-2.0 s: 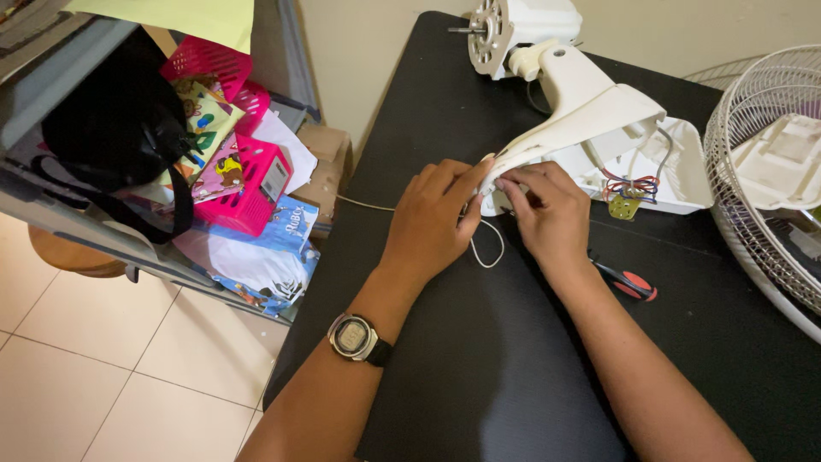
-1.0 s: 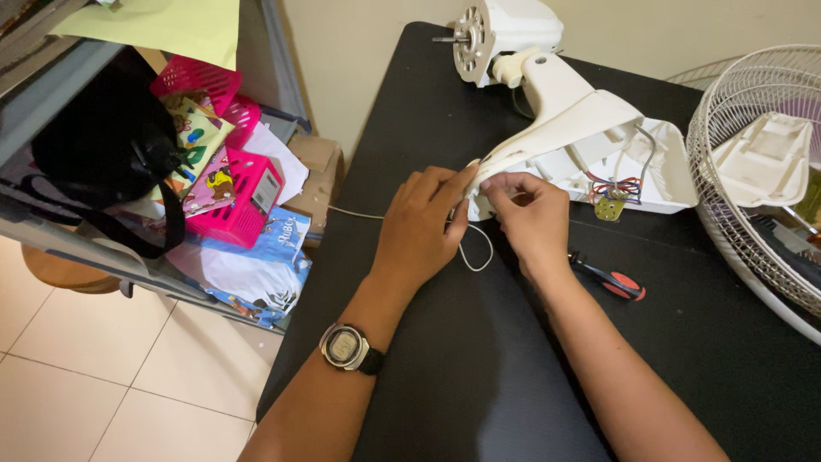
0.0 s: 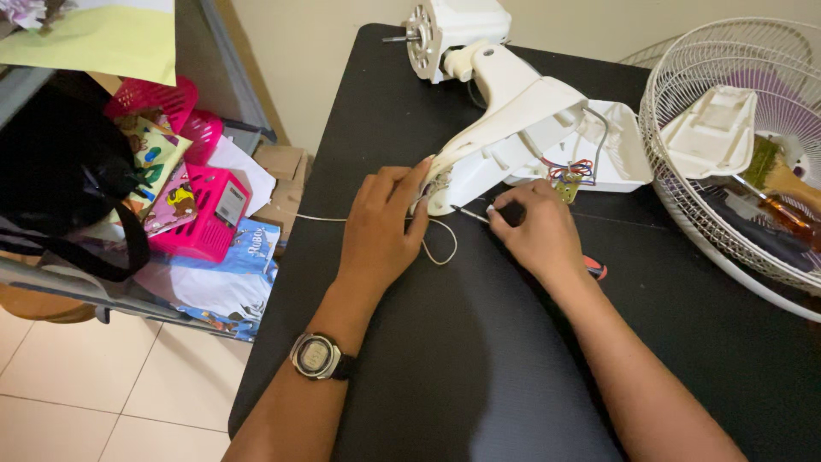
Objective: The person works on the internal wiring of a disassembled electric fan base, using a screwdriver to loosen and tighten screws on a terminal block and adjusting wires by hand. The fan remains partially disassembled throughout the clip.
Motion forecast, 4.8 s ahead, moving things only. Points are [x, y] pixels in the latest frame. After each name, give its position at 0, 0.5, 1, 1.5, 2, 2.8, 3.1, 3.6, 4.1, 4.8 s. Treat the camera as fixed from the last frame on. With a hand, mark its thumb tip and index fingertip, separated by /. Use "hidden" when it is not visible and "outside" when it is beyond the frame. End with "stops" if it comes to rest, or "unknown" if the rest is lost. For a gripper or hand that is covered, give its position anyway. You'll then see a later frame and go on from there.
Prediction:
right hand: [492, 212]/[502, 203] [465, 198]/[469, 190] [447, 181]/[449, 180] [444, 181]/[446, 186] [451, 181]/[450, 185] [454, 187]/[451, 182] [456, 198]/[449, 184] [447, 193]/[447, 190] [455, 186]/[459, 178] [448, 192]/[454, 188]

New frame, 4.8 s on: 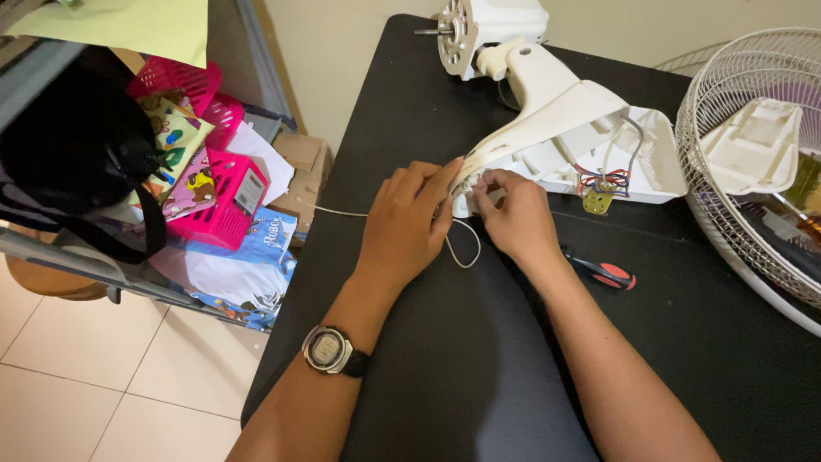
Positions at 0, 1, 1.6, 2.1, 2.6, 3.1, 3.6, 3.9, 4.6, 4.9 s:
right hand: [476, 192]/[481, 189] [468, 194]/[470, 187] [461, 199]/[480, 158] [453, 195]/[477, 157] [456, 198]/[481, 156] [457, 195]/[477, 159] [460, 196]/[483, 165] [459, 193]/[481, 163] [463, 188]/[488, 179] [469, 179]/[486, 186]

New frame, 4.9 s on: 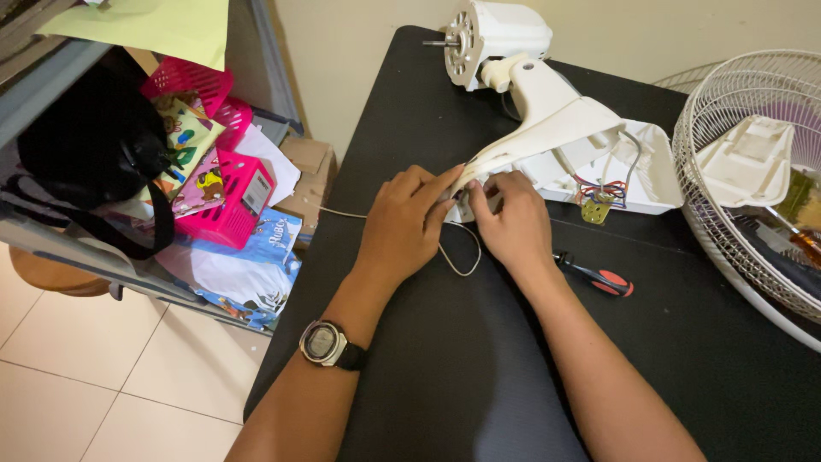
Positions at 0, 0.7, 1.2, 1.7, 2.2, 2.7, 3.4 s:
white fan body with motor: [554, 115] [554, 116] [538, 123] [521, 129] [518, 128] [525, 125] [539, 120]
left hand: [451, 204]/[460, 166] [448, 201]/[458, 164] [444, 195]/[451, 162] [439, 189]/[447, 161] [441, 190]/[446, 161] stops
right hand: [472, 184]/[488, 192] [465, 190]/[480, 166] [476, 174]/[480, 166] [480, 166]/[478, 162] [479, 167]/[478, 162] [476, 169]/[478, 159] [469, 187]/[473, 170]

